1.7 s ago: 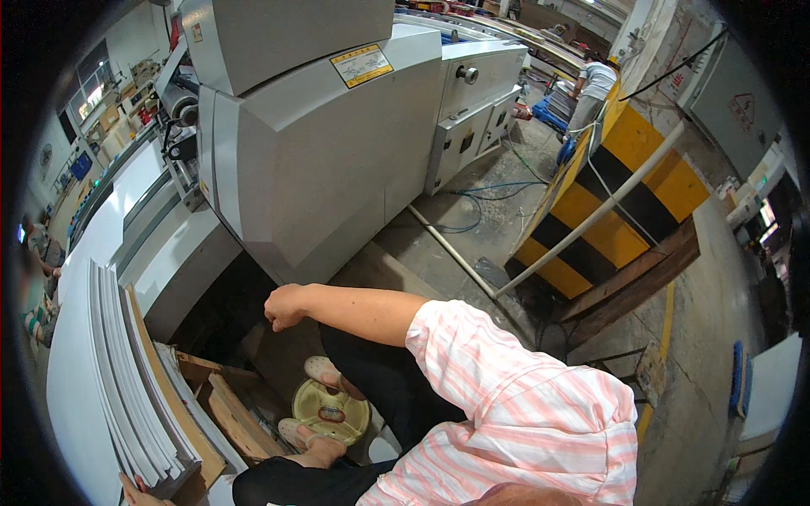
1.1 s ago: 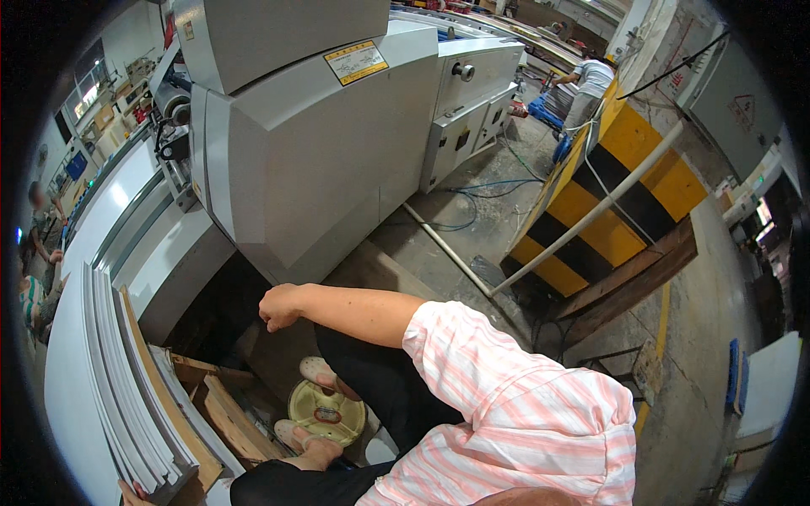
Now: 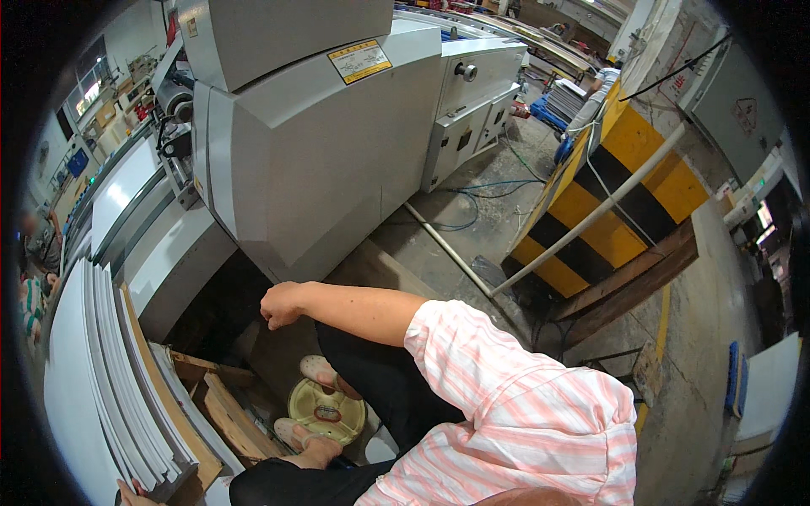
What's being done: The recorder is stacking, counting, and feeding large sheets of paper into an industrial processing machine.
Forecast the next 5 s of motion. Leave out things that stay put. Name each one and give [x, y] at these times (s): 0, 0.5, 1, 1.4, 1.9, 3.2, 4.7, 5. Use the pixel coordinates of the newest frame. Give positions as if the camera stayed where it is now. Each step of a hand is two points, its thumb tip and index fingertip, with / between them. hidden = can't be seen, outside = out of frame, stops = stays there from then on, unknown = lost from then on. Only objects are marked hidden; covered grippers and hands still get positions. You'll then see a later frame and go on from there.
bunch of large white paper sheets: [72, 376] [72, 376] hidden [77, 441] [64, 391] [71, 392] [72, 385] [71, 393]
left hand: [115, 478]/[117, 481] [123, 479]/[121, 478] [131, 483]/[121, 471] [129, 479]/[126, 471] [122, 482]/[124, 475] [123, 488]/[124, 480] [122, 480]/[126, 475] [123, 490]/[120, 479]
right hand: [275, 330]/[275, 323] [225, 370]/[224, 362] [114, 471]/[106, 468] [138, 474]/[131, 453] [89, 464]/[84, 454] [124, 486]/[121, 472] [123, 464]/[120, 451] [129, 487]/[120, 472]

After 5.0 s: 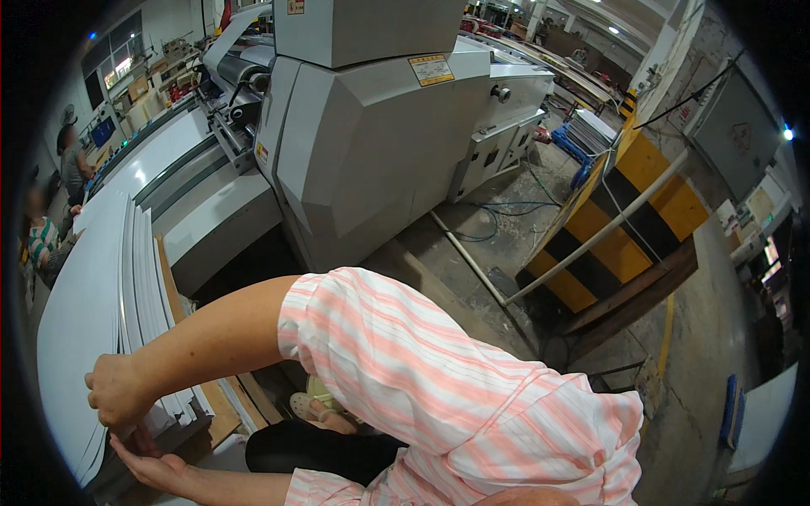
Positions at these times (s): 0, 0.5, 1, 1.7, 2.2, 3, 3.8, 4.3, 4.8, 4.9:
bunch of large white paper sheets: [84, 314] [84, 309] [80, 313] [83, 316] [83, 316] [80, 316] [83, 316] [75, 312] [89, 351] [75, 377]
left hand: [116, 438]/[114, 427] [113, 433]/[114, 431] [118, 443]/[111, 428] [120, 433]/[117, 439] [119, 432]/[115, 436] [113, 430]/[117, 422] [116, 437]/[112, 426] [125, 440]/[117, 439] [128, 437]/[122, 426] [134, 428]/[126, 422]
right hand: [125, 433]/[118, 416] [121, 407]/[121, 394] [109, 412]/[107, 402] [127, 424]/[124, 408] [121, 425]/[115, 410] [115, 419]/[108, 402] [121, 426]/[117, 411] [98, 409]/[97, 398] [139, 422]/[134, 400] [115, 388]/[112, 383]

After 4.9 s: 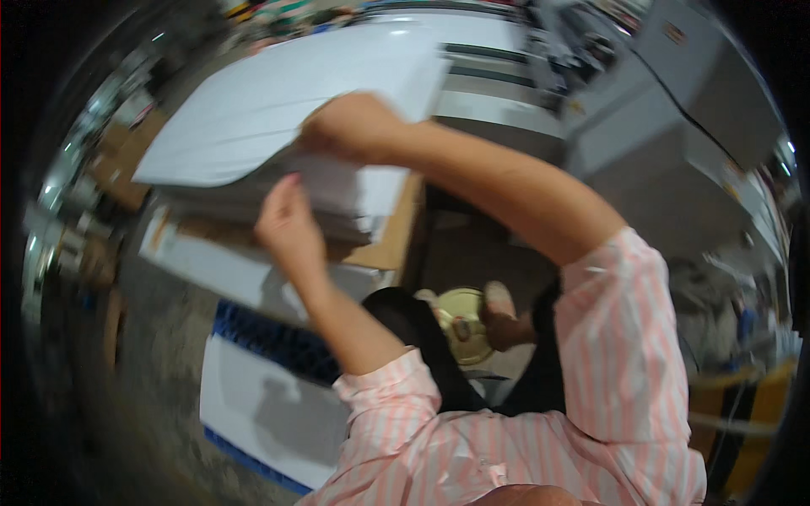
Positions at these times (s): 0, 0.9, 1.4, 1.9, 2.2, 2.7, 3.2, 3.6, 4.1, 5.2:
bunch of large white paper sheets: [285, 99] [340, 69] [342, 64] [339, 64] [352, 61] [347, 64] [345, 65] [340, 66] [339, 66] [308, 71]
left hand: [302, 185]/[296, 174] [303, 168]/[278, 164] [276, 173]/[270, 172] [277, 169]/[270, 171] [280, 164]/[288, 164] [270, 172]/[278, 167] [271, 173]/[274, 166] [274, 177]/[281, 171] stops
right hand: [323, 142]/[322, 137] [313, 152]/[316, 147] [297, 181]/[310, 159] [299, 153]/[304, 144] [292, 134]/[299, 124] [306, 157]/[313, 147] [296, 172]/[304, 154] [301, 169]/[294, 157] [290, 156]/[301, 148] [313, 169]/[317, 161]

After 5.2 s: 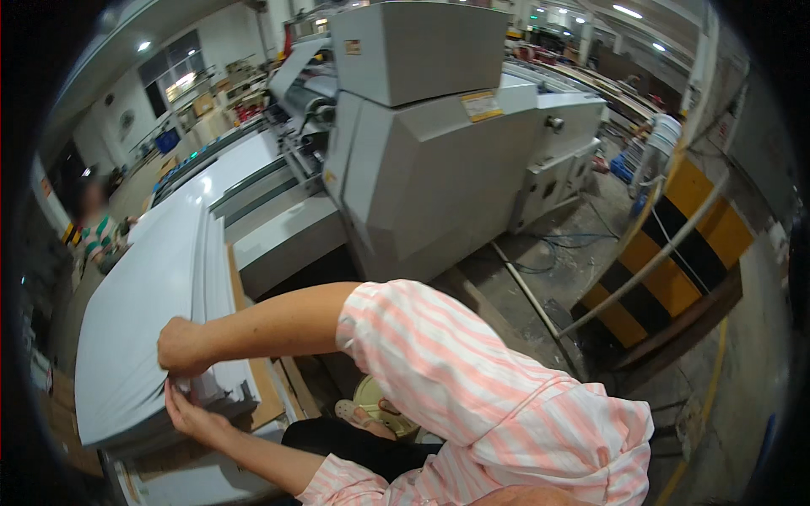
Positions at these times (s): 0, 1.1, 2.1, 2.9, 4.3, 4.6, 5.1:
bunch of large white paper sheets: [139, 304] [143, 319] [144, 323] [131, 273] [154, 316] [139, 321] [138, 319]
left hand: [170, 391]/[167, 383] [183, 379]/[175, 388] [177, 377]/[175, 369] [173, 387]/[175, 377] [187, 383]/[166, 382] [181, 381]/[174, 375] [180, 377]/[174, 375]
right hand: [185, 373]/[184, 365] [177, 354]/[175, 345] [182, 362]/[185, 353] [141, 347]/[145, 337] [201, 357]/[197, 353] [184, 348]/[176, 350] [176, 352]/[182, 338]

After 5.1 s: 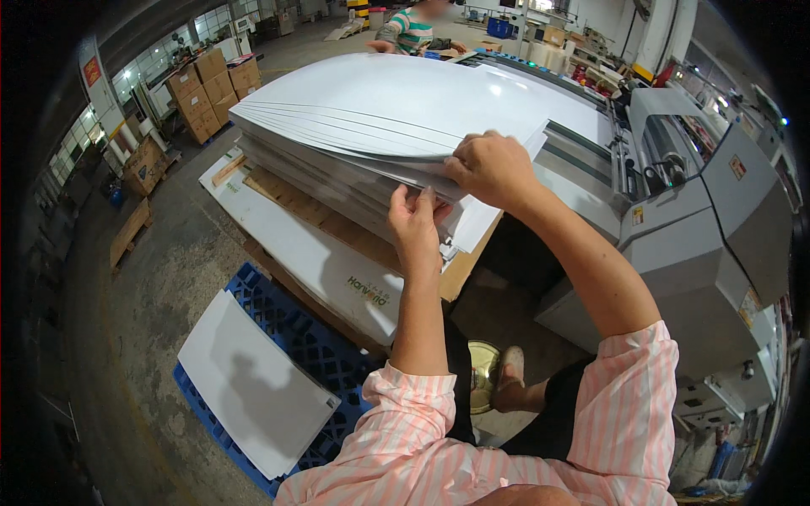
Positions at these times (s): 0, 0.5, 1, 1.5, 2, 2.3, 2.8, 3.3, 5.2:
bunch of large white paper sheets: [386, 105] [385, 83] [402, 101] [420, 102] [419, 80] [419, 80] [419, 80] hidden hidden
left hand: [426, 187]/[413, 177] [438, 195]/[446, 197] [420, 178]/[429, 181] [393, 170]/[397, 176] [366, 163]/[367, 171] [474, 168]/[466, 173] [573, 221]/[566, 220] [657, 284]/[654, 281] [729, 432]/[727, 431]
right hand: [452, 171]/[465, 169] [456, 112]/[457, 117] [437, 155]/[448, 162] [460, 243]/[464, 222] [560, 399]/[554, 394] [588, 402]/[582, 400] [611, 419]/[604, 421] [633, 443]/[626, 446] [716, 474]/[714, 475]

